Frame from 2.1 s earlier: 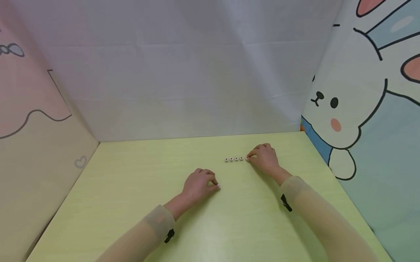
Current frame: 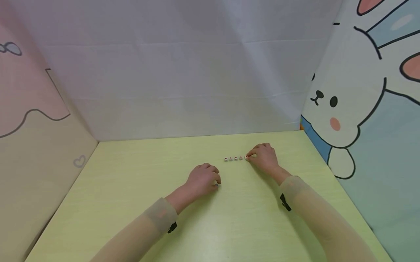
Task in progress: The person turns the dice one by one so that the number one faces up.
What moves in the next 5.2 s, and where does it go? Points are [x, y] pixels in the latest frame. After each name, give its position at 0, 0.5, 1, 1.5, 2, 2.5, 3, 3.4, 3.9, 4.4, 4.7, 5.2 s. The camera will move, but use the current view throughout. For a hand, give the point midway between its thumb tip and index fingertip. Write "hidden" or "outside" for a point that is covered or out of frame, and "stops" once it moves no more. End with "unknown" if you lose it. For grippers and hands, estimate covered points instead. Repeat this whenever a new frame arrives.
small white die: [217, 184] [217, 183] [220, 175] [221, 182] [221, 183] [220, 184] [219, 184] [219, 185] [219, 185] [214, 172] [213, 167] [216, 162]
left hand: [217, 185] [216, 185] [218, 176] [218, 182] [220, 184] [218, 185] [217, 185] [217, 186] [217, 186] [212, 173] [212, 169] [214, 163]

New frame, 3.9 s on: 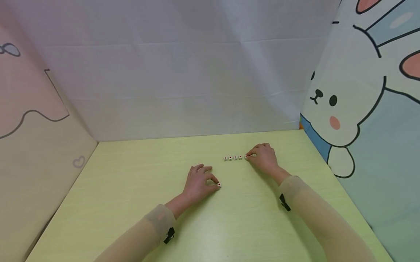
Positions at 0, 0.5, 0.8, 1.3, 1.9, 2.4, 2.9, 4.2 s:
small white die: [219, 185] [214, 173] [213, 168] [216, 162] [217, 159] [218, 159] [218, 159] hidden
left hand: [217, 186] [212, 174] [211, 169] [214, 163] [215, 159] stops

